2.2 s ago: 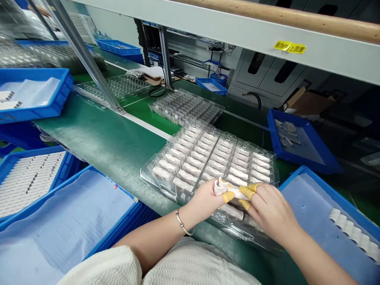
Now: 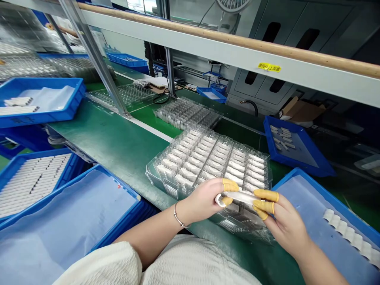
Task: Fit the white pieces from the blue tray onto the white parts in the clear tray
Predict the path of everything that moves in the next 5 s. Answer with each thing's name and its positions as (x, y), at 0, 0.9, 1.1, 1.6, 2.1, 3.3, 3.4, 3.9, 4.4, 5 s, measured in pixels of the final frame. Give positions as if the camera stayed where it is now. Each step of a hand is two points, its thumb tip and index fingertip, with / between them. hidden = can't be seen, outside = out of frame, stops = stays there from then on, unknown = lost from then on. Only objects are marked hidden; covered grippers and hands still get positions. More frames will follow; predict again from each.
bunch of white curved pieces: (220, 199) (212, 175) (216, 178) (217, 178) (212, 170) (223, 177) (229, 176) (237, 189) (240, 190) (246, 156)
white curved piece: (242, 197) (242, 158) (239, 159) (239, 157) hidden hidden hidden hidden hidden hidden
left hand: (232, 200)/(240, 191) (226, 177)/(225, 170) (226, 183)/(226, 175) (227, 185)/(226, 176) (226, 171)/(222, 167) (226, 184)/(225, 165) (224, 189)/(228, 172) (226, 192)/(230, 168) (233, 193)/(230, 195) (230, 177)/(229, 170)
right hand: (259, 208)/(253, 204) (245, 161)/(246, 159) (239, 161)/(240, 160) (240, 160)/(240, 160) (235, 178)/(233, 175) (233, 165)/(231, 163) (228, 180)/(228, 179) (253, 199)/(247, 197) (257, 189)/(253, 190) (246, 161)/(246, 157)

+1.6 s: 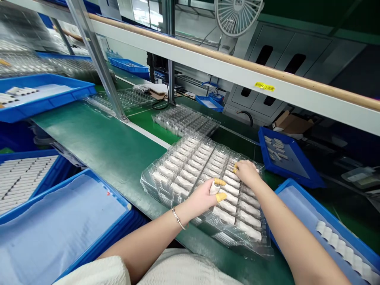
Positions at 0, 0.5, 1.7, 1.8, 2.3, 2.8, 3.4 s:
bunch of white curved pieces: (214, 188) (210, 180) (220, 187) (226, 186) (234, 200) (237, 201) (243, 166)
left hand: (225, 195)/(223, 186) (224, 181)/(220, 177) (224, 194)/(222, 174) (222, 200)/(225, 182) (223, 203)/(228, 178) (231, 204)/(228, 206) (227, 188)/(227, 180)
right hand: (237, 170)/(236, 170) (232, 188)/(230, 186) (231, 175)/(229, 172) (226, 190)/(225, 190) (250, 211)/(244, 209) (254, 201)/(250, 201) (243, 171)/(243, 167)

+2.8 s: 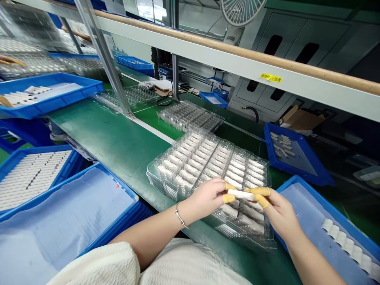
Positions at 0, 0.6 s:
bunch of white curved pieces: (240, 194) (247, 161)
left hand: (233, 196)/(230, 199) (230, 181)/(230, 174)
right hand: (257, 194)/(253, 195) (247, 166)/(246, 162)

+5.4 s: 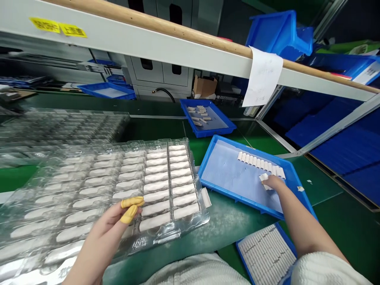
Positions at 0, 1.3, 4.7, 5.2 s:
bunch of white curved pieces: hidden (169, 258) (158, 215) (164, 217)

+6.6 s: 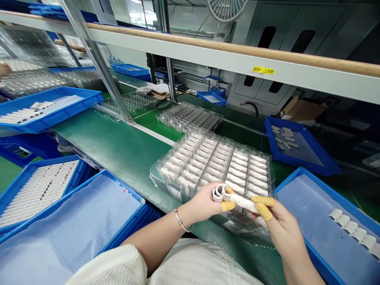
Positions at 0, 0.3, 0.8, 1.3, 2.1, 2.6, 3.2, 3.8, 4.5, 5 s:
bunch of white curved pieces: (220, 192) (213, 176) (209, 169) (211, 172) stops
white curved piece: (243, 203) (233, 185) (235, 164) (241, 150) (241, 150) (240, 152) (247, 147) (241, 149) stops
left hand: (236, 204)/(231, 197) (228, 185)/(223, 183) (219, 174)/(219, 170) (218, 178)/(219, 171) stops
right hand: (259, 205)/(253, 202) (242, 194)/(238, 188) (238, 169)/(243, 172) (244, 151)/(243, 151) (243, 150)/(243, 150) (243, 152)/(241, 155) (247, 144)/(244, 142) (242, 151)/(241, 149) (242, 151)/(243, 150) (243, 148)/(244, 148)

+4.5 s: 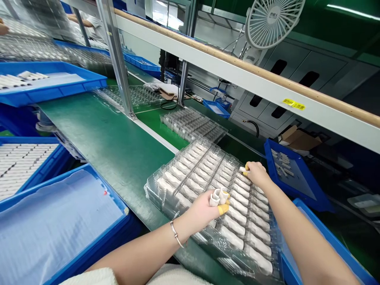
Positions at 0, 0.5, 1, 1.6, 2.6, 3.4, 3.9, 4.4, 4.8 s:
bunch of white curved pieces: (219, 197) (219, 198) (217, 209) (210, 219) (198, 203) (196, 200) (210, 215) (203, 213) (206, 221)
white curved piece: hidden hidden (235, 208) (234, 226) (214, 214) hidden hidden hidden hidden
white curved piece: hidden hidden hidden hidden hidden hidden (220, 214) (227, 218) (230, 222)
left hand: (229, 208)/(227, 199) (229, 209)/(227, 199) (228, 217)/(229, 206) (225, 229)/(227, 212) (215, 219)/(212, 211) (201, 207)/(203, 202) (208, 218)/(214, 210) (214, 221)/(218, 204) (218, 228)/(224, 209)
right hand: (246, 173)/(247, 172) (250, 171)/(252, 172) (245, 210)/(242, 207) (255, 241)/(244, 243) (217, 217)/(216, 214) (213, 209)/(210, 205) (222, 213)/(220, 207) (244, 237)/(236, 237) (245, 234)/(241, 237)

